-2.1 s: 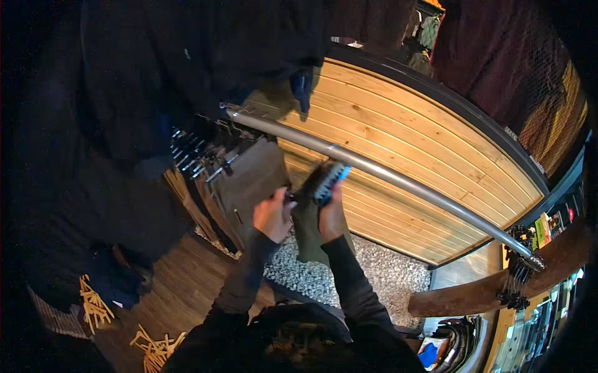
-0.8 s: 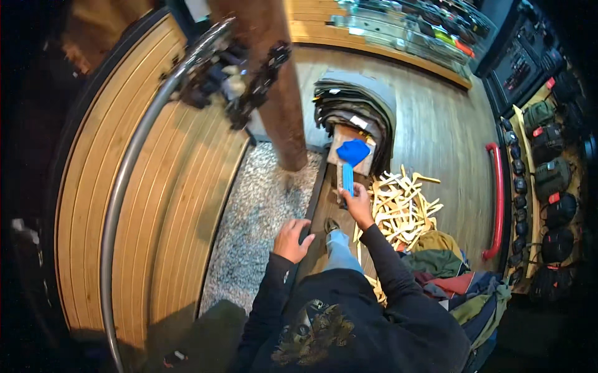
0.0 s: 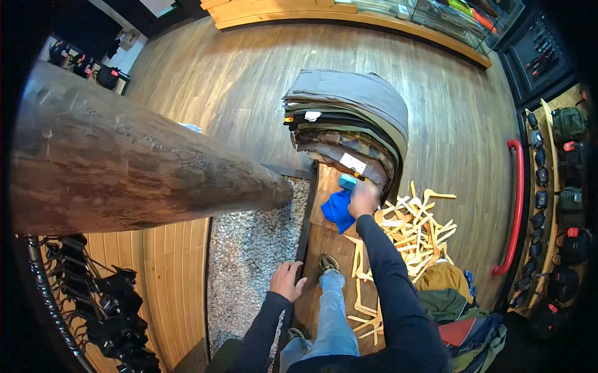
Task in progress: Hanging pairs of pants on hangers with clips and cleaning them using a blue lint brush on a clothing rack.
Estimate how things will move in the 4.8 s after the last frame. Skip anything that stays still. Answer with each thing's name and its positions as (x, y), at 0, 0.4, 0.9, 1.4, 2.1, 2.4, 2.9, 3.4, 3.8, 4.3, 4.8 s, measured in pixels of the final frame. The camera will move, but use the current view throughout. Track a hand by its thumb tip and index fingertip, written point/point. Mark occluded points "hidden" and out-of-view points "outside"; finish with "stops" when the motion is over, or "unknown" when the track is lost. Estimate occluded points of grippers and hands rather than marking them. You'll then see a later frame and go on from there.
left hand: (304, 278)/(300, 262) (294, 303)/(284, 288) outside unknown
right hand: (354, 197)/(359, 180) (300, 274)/(297, 262) outside outside outside outside outside outside outside unknown

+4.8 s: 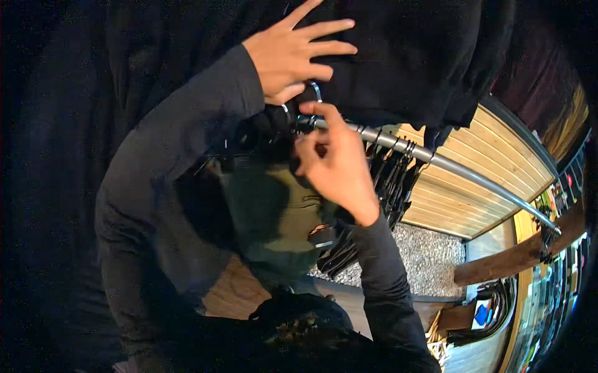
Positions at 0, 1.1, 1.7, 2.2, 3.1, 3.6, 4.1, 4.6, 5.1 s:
olive green pants on a clip hanger: (273, 214) (268, 198) (265, 182) (265, 182) (239, 173) (241, 172) (261, 183) (258, 181) (263, 179)
bunch of gray and brown pants on hangers: (385, 191) (327, 205) (336, 196) (338, 198) (358, 193) (353, 184) stops
left hand: (302, 85)/(317, 75) (226, 108)/(259, 81) (239, 108)/(260, 86) (240, 103)/(258, 82) (230, 106)/(253, 80) (255, 107)/(275, 75) (236, 95)/(259, 77) (238, 87)/(261, 73) (242, 88)/(263, 74)
right hand: (304, 140)/(306, 121) (287, 161)/(282, 150) (296, 152)/(292, 140) (297, 156)/(300, 144) (348, 147)/(354, 128) (239, 141)/(263, 131) (271, 150)/(276, 159) (261, 135)/(268, 141) (264, 151)/(278, 129)

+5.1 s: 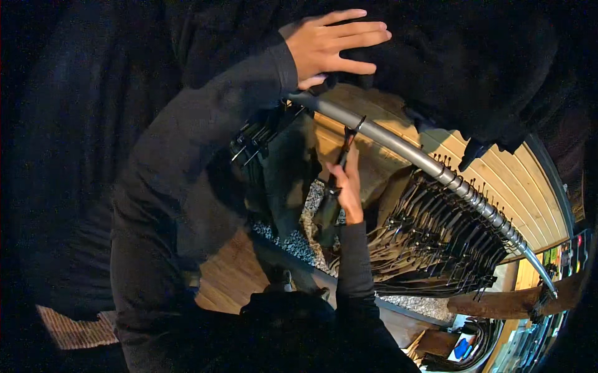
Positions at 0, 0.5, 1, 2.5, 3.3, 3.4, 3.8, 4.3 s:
olive green pants on a clip hanger: (329, 207) (290, 195) (310, 203) hidden hidden hidden hidden hidden
bunch of gray and brown pants on hangers: (435, 238) (435, 238) (435, 238) (500, 286) (495, 297) (492, 291) (499, 290) (505, 303)
left hand: (329, 78)/(374, 70) (331, 77)/(380, 76) (357, 115)/(386, 95) (520, 228)/(541, 209) (490, 253)/(501, 239) (484, 247)/(497, 234) (487, 251)/(496, 240) (493, 345)/(502, 343)
right hand: (331, 164)/(350, 137) (282, 144)/(307, 124) (413, 283)/(416, 276) (489, 276)/(503, 259) (501, 317)/(508, 310) (501, 315)/(508, 308) (498, 332)/(503, 328) (492, 353)/(499, 353)

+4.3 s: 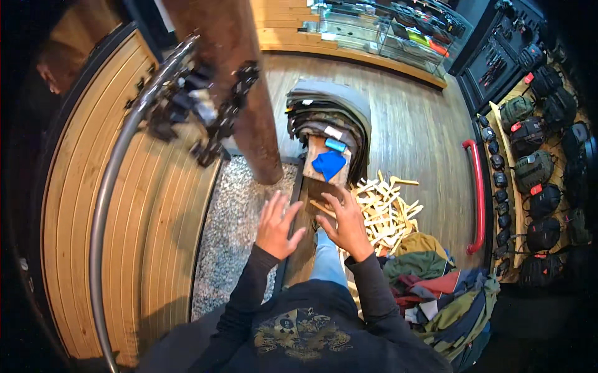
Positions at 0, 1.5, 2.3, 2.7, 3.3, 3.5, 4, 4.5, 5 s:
gray-brown pants: (335, 93) (338, 70) (358, 184) (267, 278) (220, 284) (222, 280) (237, 273) (232, 276) (245, 246)
left hand: (299, 230)/(298, 204) (307, 162)/(300, 150) (341, 179)/(337, 162) (256, 269)/(250, 251) (174, 291)/(161, 286) (163, 299)/(144, 291) (176, 302)/(167, 299) (168, 308)/(151, 316) (184, 261)/(174, 264)
right hand: (321, 217)/(326, 194) (354, 75)/(355, 77) (344, 205)/(348, 175) (267, 269)/(271, 253) (303, 223)/(284, 209) (327, 177)/(310, 164) (348, 155)/(337, 150) (362, 164)/(375, 144) (313, 154)/(312, 147)

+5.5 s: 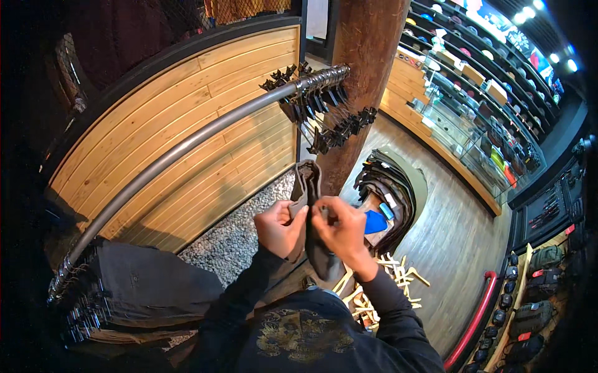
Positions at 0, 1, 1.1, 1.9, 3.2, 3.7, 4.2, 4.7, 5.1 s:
gray-brown pants: (310, 216) (278, 236) (277, 235) (281, 219) (254, 235) (239, 240) (244, 230) (252, 205) (251, 201)
black clip hanger: hidden hidden hidden (302, 117) (299, 115) (256, 131) (231, 155) (226, 171) (219, 171)
left hand: (303, 208)/(295, 205) (251, 224)/(242, 214) (248, 224)/(239, 213) (234, 210)/(237, 203) (226, 232)/(220, 222) (215, 234)/(211, 222) (212, 224)/(212, 211) (233, 196)/(226, 184) (229, 201)/(224, 189)
right hand: (318, 210)/(321, 204) (320, 240)/(332, 227) (319, 237)/(330, 225) (321, 196)/(317, 178) (296, 132)/(298, 128) (266, 150)/(265, 140) (256, 164)/(251, 159) (257, 164)/(242, 163) (224, 172)/(220, 163)

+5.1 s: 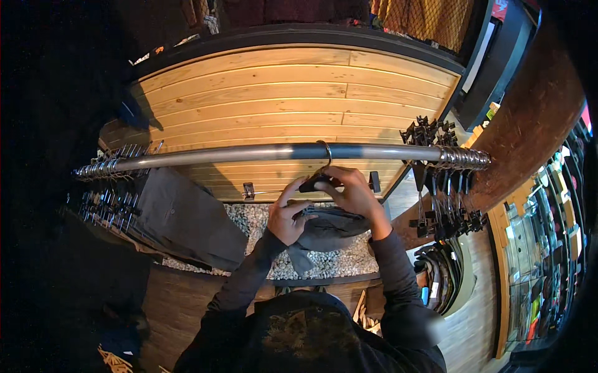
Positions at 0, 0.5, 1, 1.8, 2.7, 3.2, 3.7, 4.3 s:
gray-brown pants: (327, 229) (295, 229) (301, 223) (317, 228) (313, 231) (316, 235) (315, 233) (285, 227)
left hand: (306, 215)/(310, 202) (256, 208)/(259, 197) (281, 204)/(277, 192) (294, 204)/(295, 192) (286, 208)/(293, 200) (287, 205)/(287, 192) (289, 207)/(287, 196) (263, 208)/(258, 199)
right hand: (320, 189)/(322, 178) (324, 183)/(327, 177) (325, 187)/(328, 178) (325, 186)/(326, 175) (324, 189)/(328, 183) (320, 186)/(321, 176) (328, 183)/(338, 177) (270, 191)/(269, 182)

